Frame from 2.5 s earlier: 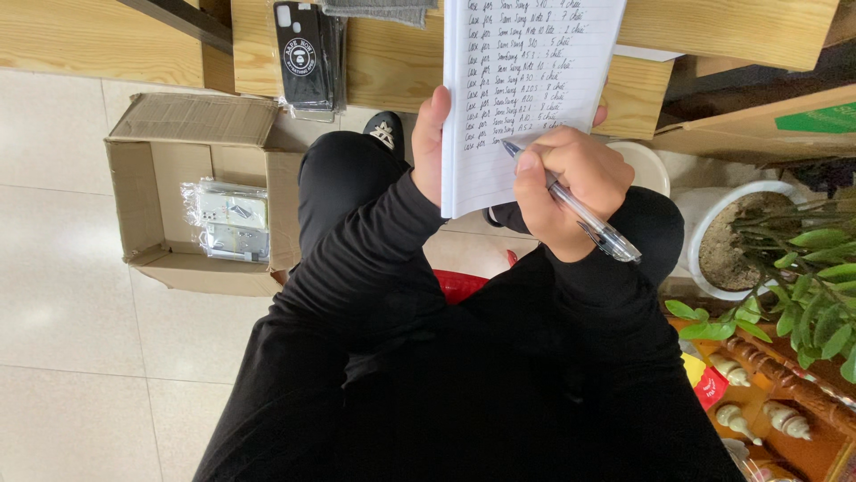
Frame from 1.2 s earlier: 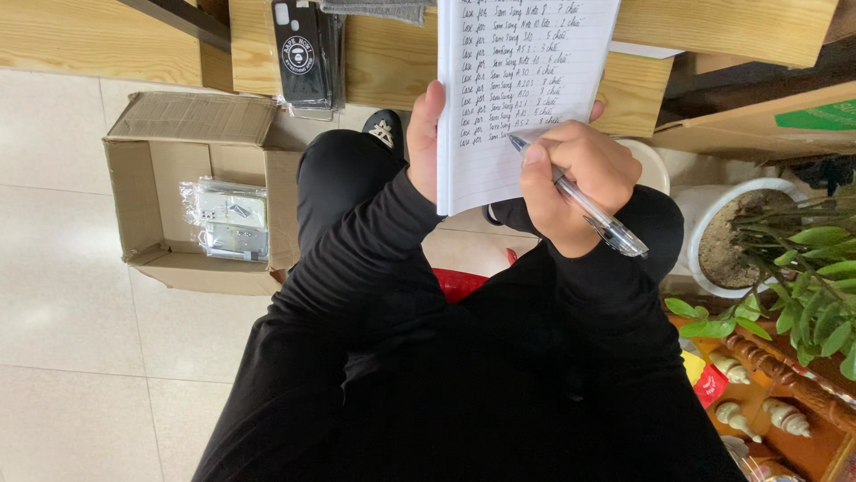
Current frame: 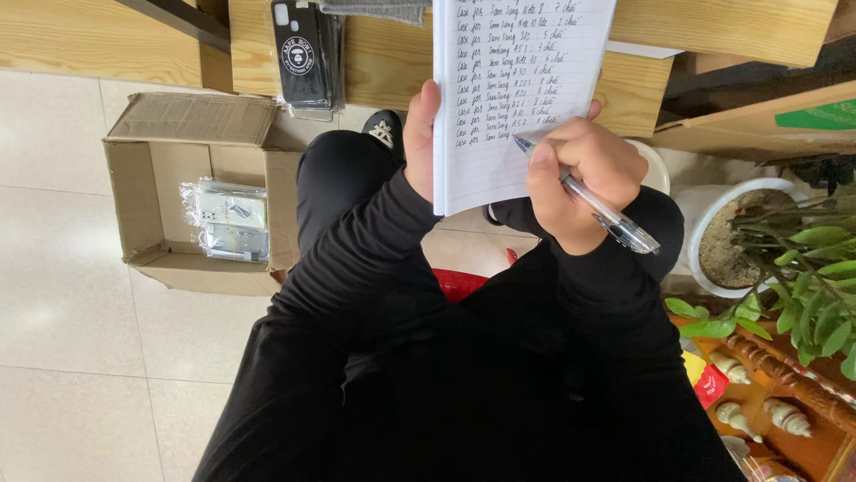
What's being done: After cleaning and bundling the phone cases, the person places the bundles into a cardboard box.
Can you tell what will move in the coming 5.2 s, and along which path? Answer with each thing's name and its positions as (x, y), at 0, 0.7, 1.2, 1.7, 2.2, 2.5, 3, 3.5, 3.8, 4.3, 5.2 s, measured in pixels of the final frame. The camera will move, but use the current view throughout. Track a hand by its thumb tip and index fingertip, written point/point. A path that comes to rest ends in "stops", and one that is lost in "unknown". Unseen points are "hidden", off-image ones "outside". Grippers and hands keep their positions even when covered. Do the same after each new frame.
clear ballpoint pen: (587, 195) (592, 191) (591, 193) (601, 188) (605, 188) (602, 186) (602, 186) (613, 187) (611, 185) (614, 185) (620, 182)
left hand: (433, 89)/(514, 67) (429, 88)/(511, 64) (429, 88)/(508, 66) (422, 82)/(507, 57) stops
right hand: (546, 147)/(562, 175) (550, 145)/(565, 174) (553, 146)/(566, 172) (559, 142)/(573, 172) (562, 141)/(575, 170) (560, 140)/(574, 166) (565, 140)/(578, 169) (571, 139)/(579, 168) (569, 136)/(579, 165) (573, 138)/(583, 167) (580, 132)/(586, 164)

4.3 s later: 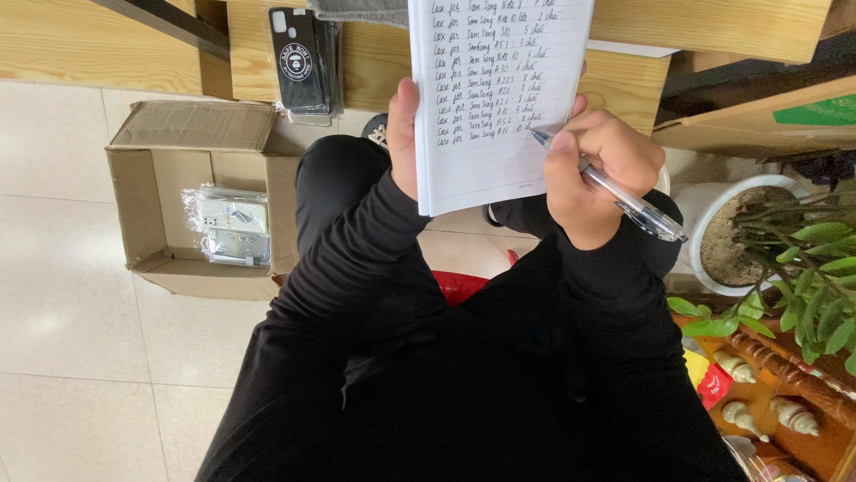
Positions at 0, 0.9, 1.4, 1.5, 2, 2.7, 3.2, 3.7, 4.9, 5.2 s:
white lined notebook: (498, 72) (496, 70) (496, 70) (496, 70) (492, 70) (529, 71) (481, 38) (632, 74) outside outside
clear ballpoint pen: (609, 185) (615, 182) (612, 180) (620, 180) (635, 167) (633, 150) (588, 109) (720, 171) outside outside
left hand: (409, 88)/(490, 59) (409, 86)/(493, 59) (408, 87)/(491, 57) (406, 86)/(489, 58) (405, 83)/(490, 58) (465, 107)/(534, 76) (403, 70)/(479, 25) (508, 144)/(553, 107) (503, 158)/(510, 155) (523, 172)/(523, 157)
right hand: (566, 139)/(578, 167) (573, 133)/(580, 165) (571, 132)/(574, 165) (573, 132)/(580, 165) (602, 123)/(601, 138) (604, 109)/(630, 142) (558, 88)/(572, 74) (669, 143)/(686, 126) outside outside

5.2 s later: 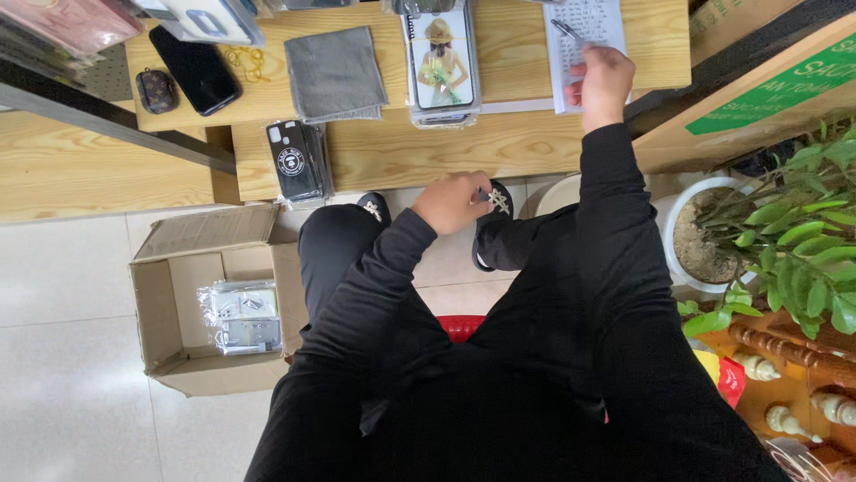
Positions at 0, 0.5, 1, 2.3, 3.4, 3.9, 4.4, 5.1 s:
clear ballpoint pen: (578, 37) (579, 61) stops
bundle of phone cases with girl picture: (440, 60) (440, 60) (440, 60) (299, 242) (220, 276) (221, 275) (232, 273) (230, 278)
left hand: (490, 211)/(487, 199) (389, 133)/(383, 153) (388, 126)/(384, 112) (298, 264)/(269, 208) (215, 277)/(206, 291) (219, 277)/(216, 285) (224, 272)/(222, 283) (292, 284)/(254, 271)
right hand: (591, 46)/(580, 51) (562, 74)/(555, 99) (536, 107)/(526, 96) (411, 286)/(381, 233) (381, 367)/(351, 318) stops

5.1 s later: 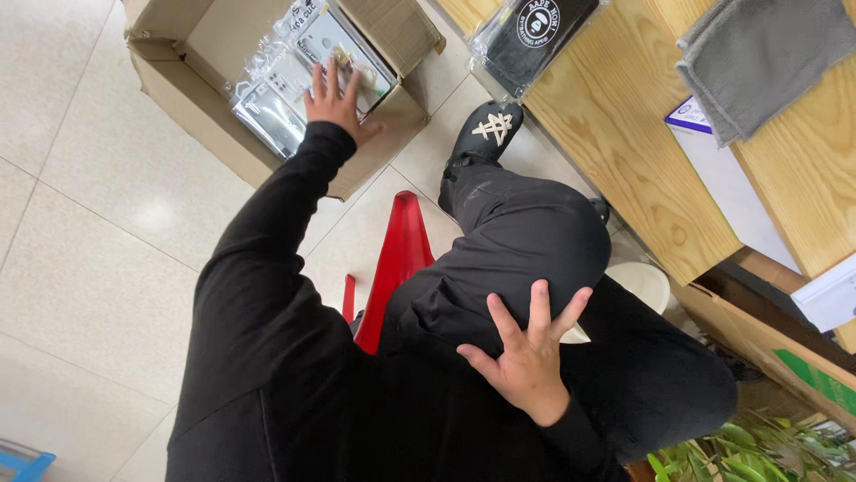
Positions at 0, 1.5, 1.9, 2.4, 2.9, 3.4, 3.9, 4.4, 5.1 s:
black phone case with ape logo: (539, 24) (539, 24) (539, 24) (539, 24) (532, 20) (614, 119) (601, 112) (556, 160) (847, 311)
stack of plastic-wrapped phone cases: (530, 44) (530, 44) (530, 44) (530, 44) (532, 44) (607, 137) (624, 143) (650, 180) (648, 227)
left hand: (383, 126)/(357, 68) (281, 392)/(276, 382) (244, 362)/(237, 353) (511, 102)/(489, 53) (564, 34)/(547, 1) (639, 137)/(609, 64) (622, 110)/(602, 93) (543, 168)/(539, 153) (824, 280)/(793, 273)

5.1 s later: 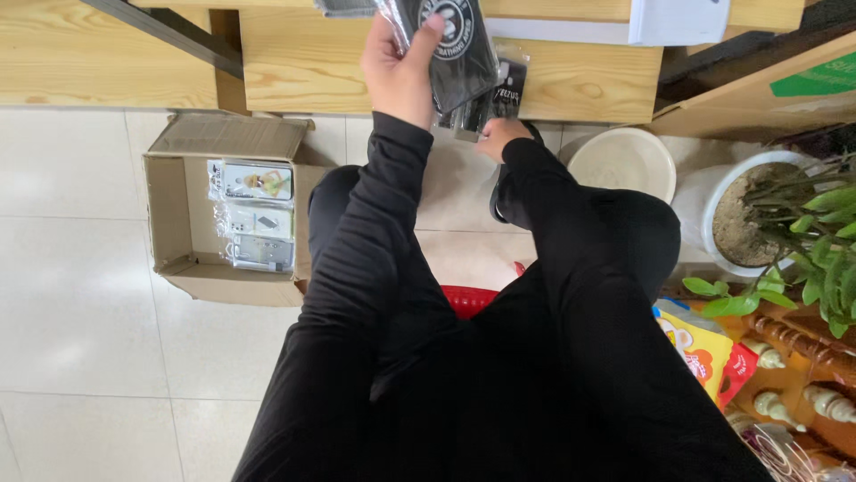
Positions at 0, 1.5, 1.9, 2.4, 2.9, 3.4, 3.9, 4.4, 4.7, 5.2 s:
black phone case with ape logo: (444, 29) (404, 28) outside outside stops
stack of plastic-wrapped phone cases: (481, 107) (522, 57) stops
gray cleaning cloth: (345, 7) (527, 21) (579, 37) (547, 9) (552, 10) (546, 13) (543, 21) (530, 5) (521, 4) (527, 13)
left hand: (436, 27)/(417, 43) (447, 40)/(448, 24) (450, 1)/outside (539, 60)/(536, 2) (534, 69)/(515, 86) (539, 72)/(524, 47) (525, 57)/(511, 76) outside outside outside
right hand: (464, 157)/(479, 148) (531, 9)/(534, 21) (607, 8)/(613, 16) (555, 38)/(539, 27) (542, 50)/(550, 30) (546, 42)/(532, 71) (537, 50)/(540, 66) outside/(665, 4) (654, 3)/outside (658, 7)/outside

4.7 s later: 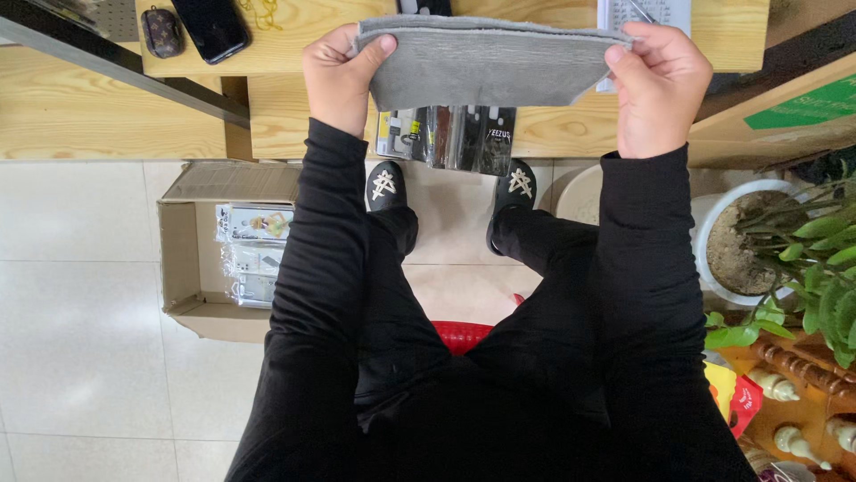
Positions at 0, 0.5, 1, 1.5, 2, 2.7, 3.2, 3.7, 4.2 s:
gray cleaning cloth: (487, 63) (495, 69) (495, 65) (498, 79) (496, 73) (492, 109) (489, 106) (491, 96) (482, 98)
left hand: (396, 45)/(394, 38) (402, 47)/(393, 51) (400, 43)/(389, 57) (407, 49)/(404, 54) (394, 39)/(389, 56) (492, 107)/(490, 100) (492, 106)/(489, 92) (480, 101)/(483, 85) (456, 89)/(458, 82)
right hand: (611, 56)/(625, 37) (617, 58)/(630, 35) (620, 51)/(629, 41) (601, 54)/(620, 59) (608, 46)/(625, 58) (500, 109)/(507, 101) (490, 123)/(491, 98) (503, 122)/(492, 99) (506, 116)/(516, 103)

